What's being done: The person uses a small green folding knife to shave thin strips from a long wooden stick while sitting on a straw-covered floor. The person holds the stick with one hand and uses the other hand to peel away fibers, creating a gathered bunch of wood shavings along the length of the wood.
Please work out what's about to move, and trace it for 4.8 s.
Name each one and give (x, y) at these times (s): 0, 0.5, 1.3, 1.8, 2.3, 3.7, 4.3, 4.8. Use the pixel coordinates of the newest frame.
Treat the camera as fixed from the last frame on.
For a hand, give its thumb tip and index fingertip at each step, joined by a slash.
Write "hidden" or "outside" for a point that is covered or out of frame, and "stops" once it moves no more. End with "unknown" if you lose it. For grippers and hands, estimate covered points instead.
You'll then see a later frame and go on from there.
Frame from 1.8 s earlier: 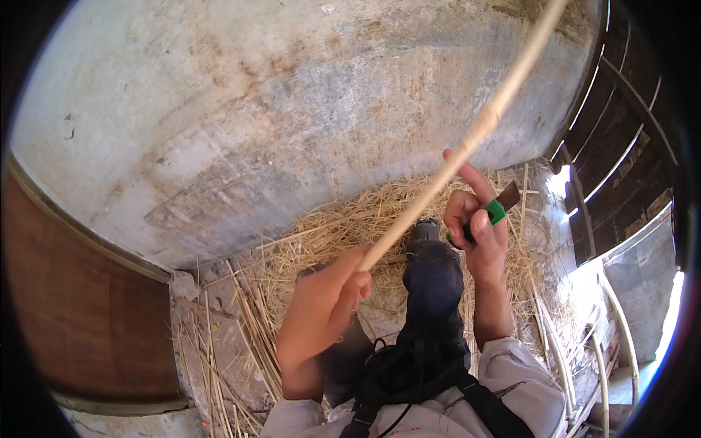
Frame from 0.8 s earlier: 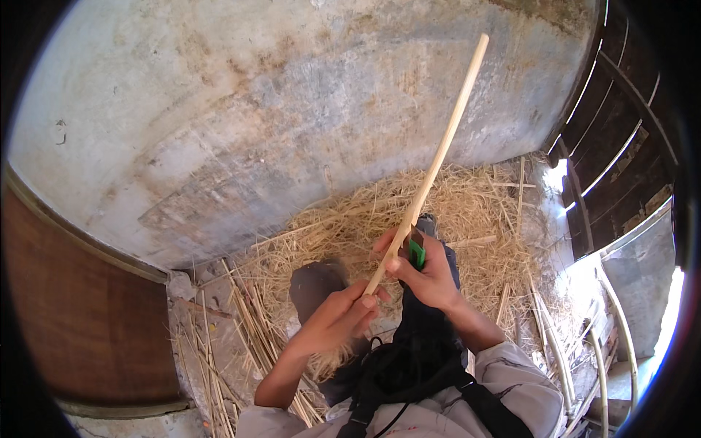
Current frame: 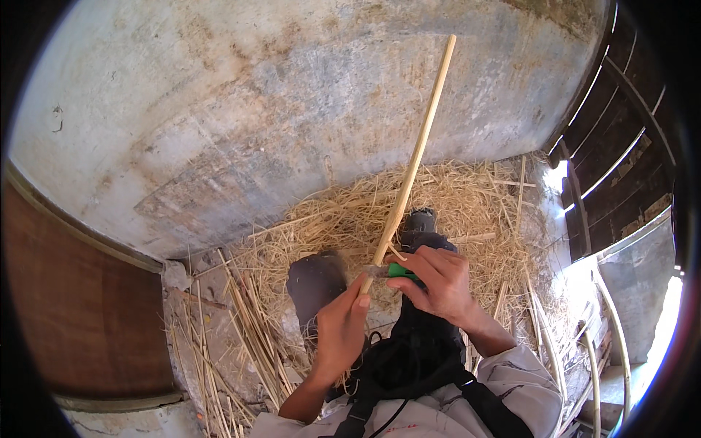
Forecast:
long pale wooden stick: (396, 215) (395, 215) (380, 218) (391, 221) (395, 224) (383, 222) (405, 224) (367, 221)
small green knife: (396, 270) (402, 261) (417, 284) (408, 275) (412, 271) (410, 269) (439, 245) (422, 267)
left hand: (365, 297)/(362, 275) (367, 301)/(360, 277) (360, 304)/(351, 283) (363, 303)/(354, 280) (362, 310)/(356, 288) (353, 305)/(350, 286) (354, 311)/(365, 296) (345, 299)/(365, 288)
right hand: (388, 284)/(398, 259) (392, 274)/(403, 251) (397, 286)/(400, 266) (395, 263)/(397, 253) (399, 266)/(398, 258) (388, 259)/(395, 238) (405, 260)/(401, 248) (407, 278)/(413, 253)

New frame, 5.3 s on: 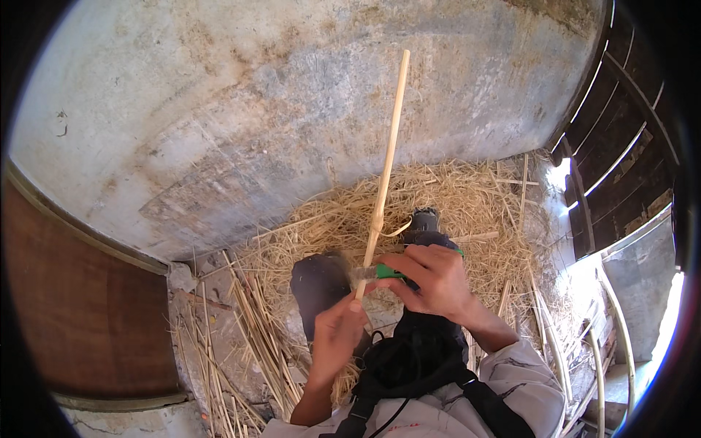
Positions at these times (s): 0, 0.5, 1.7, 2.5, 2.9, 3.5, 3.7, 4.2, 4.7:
small green knife: (387, 273) (396, 256) hidden (390, 258) (393, 252) (402, 246) (400, 243) (396, 263) (393, 252)
left hand: (355, 301)/(369, 286) (362, 304)/(363, 285) (361, 305)/(369, 288) (352, 298)/(369, 288) (356, 302)/(371, 291) (361, 308)/(379, 302) (356, 305)/(378, 301) (346, 294)/(372, 293) (356, 300)/(374, 294)
right hand: (384, 283)/(385, 260) (389, 268)/(396, 248) (393, 257)/(390, 249) (381, 271)/(389, 248) (386, 262)/(393, 243) (392, 255)/(402, 240) (391, 252)/(394, 241) (384, 275)/(390, 255) (383, 265)/(393, 246)

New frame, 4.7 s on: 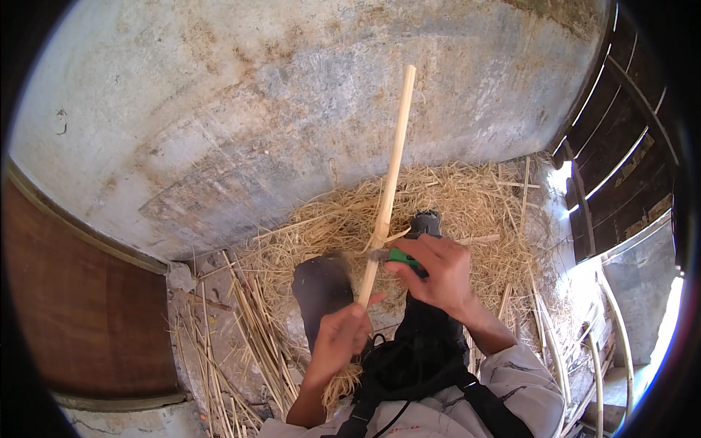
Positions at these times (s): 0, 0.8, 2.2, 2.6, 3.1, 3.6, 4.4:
long pale wooden stick: (382, 224) (391, 227) (379, 226) (377, 228) (407, 271) (364, 231) (373, 231)
small green knife: (398, 256) (413, 256) (394, 271) (395, 267) (472, 178) (403, 271) (394, 262)
left hand: (359, 304)/(377, 297) (368, 312)/(390, 300) (363, 296)/(374, 299) (364, 300)/(374, 302) (377, 324)/(387, 328) (355, 304)/(371, 302) (362, 303)/(372, 302)
right hand: (387, 269)/(397, 250) (385, 261)/(387, 261) (385, 283)/(394, 261) (385, 277)/(395, 257) (446, 194)/(453, 187) (390, 282)/(397, 258) (383, 273)/(392, 251)

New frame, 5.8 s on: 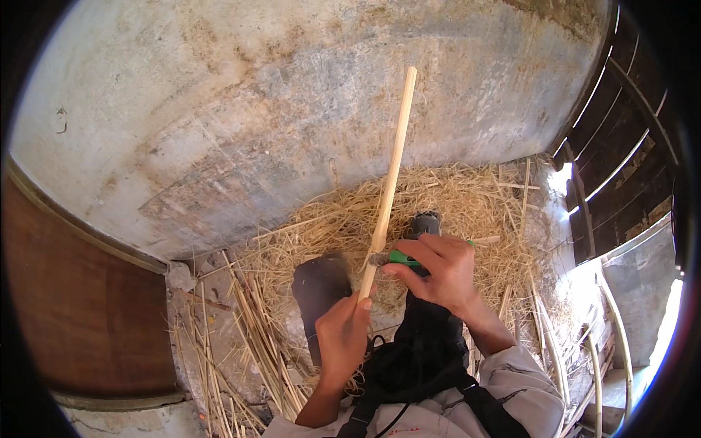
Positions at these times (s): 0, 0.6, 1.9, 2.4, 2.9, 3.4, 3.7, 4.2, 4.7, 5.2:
long pale wooden stick: (380, 231) (378, 229) (370, 233) (372, 243) (381, 251) (380, 245) (389, 239) (379, 232) stops
small green knife: (398, 257) (392, 270) (390, 255) (419, 269) (411, 274) (435, 272) (431, 263) (406, 281) (403, 277) (405, 262)
left hand: (366, 302)/(370, 287) (366, 301)/(361, 285) (357, 303)/(362, 289) (358, 314)/(374, 302) (366, 319)/(376, 303) (364, 313)/(385, 307) (370, 309)/(390, 306) (359, 299)/(377, 317) (361, 302)/(375, 324) (362, 299)/(375, 322)
right hand: (386, 272)/(398, 251) (380, 283)/(393, 262) (375, 267)/(388, 248) (386, 285)/(391, 263) (378, 272)/(378, 264) (397, 272)/(399, 247) (395, 262)/(391, 249) (393, 294)/(397, 269) (392, 289)/(397, 265) (396, 272)/(402, 250)

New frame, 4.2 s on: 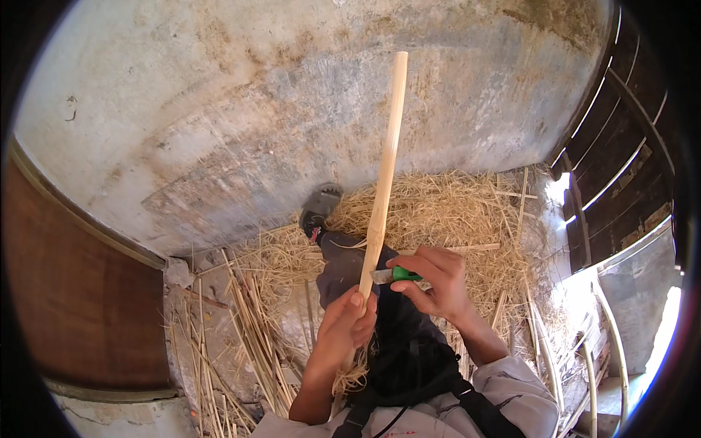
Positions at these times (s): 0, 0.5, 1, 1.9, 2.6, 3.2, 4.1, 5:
small green knife: (402, 275) (399, 272) (401, 257) (407, 254) (406, 270) (402, 267) (404, 263) (404, 252)
left hand: (356, 291)/(373, 310) (358, 294)/(371, 317) (359, 291)/(371, 316) (363, 290)/(365, 318) (365, 288)/(370, 311) (372, 290)/(372, 313) (368, 287)/(370, 308) (375, 293)/(376, 303)
right hand: (389, 287)/(394, 263) (388, 283)/(393, 259) (392, 267)/(399, 246) (396, 265)/(402, 241) (392, 284)/(393, 260) (388, 280)/(394, 253) (392, 278)/(389, 259) (390, 263)/(397, 241)

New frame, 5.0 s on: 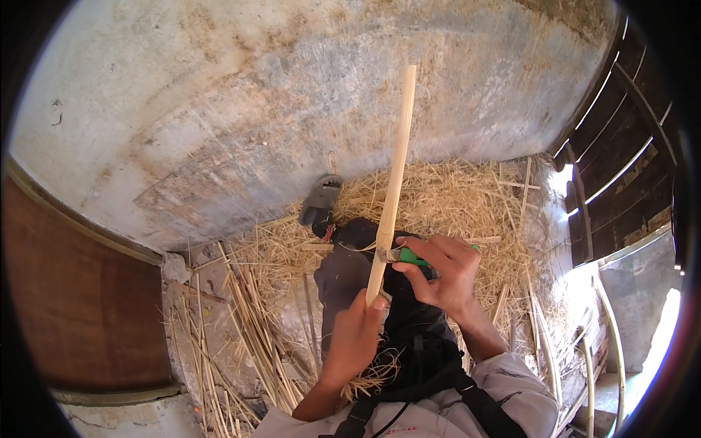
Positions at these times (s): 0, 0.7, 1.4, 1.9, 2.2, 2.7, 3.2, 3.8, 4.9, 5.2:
left hand: (377, 299)/(378, 306) (371, 296)/(372, 310) (371, 297)/(375, 316) (373, 298)/(379, 317) (374, 297)/(379, 307) (377, 298)/(374, 307) (374, 300)/(371, 308) (373, 300)/(377, 312) (370, 299)/(383, 313) (360, 297)/(372, 314)

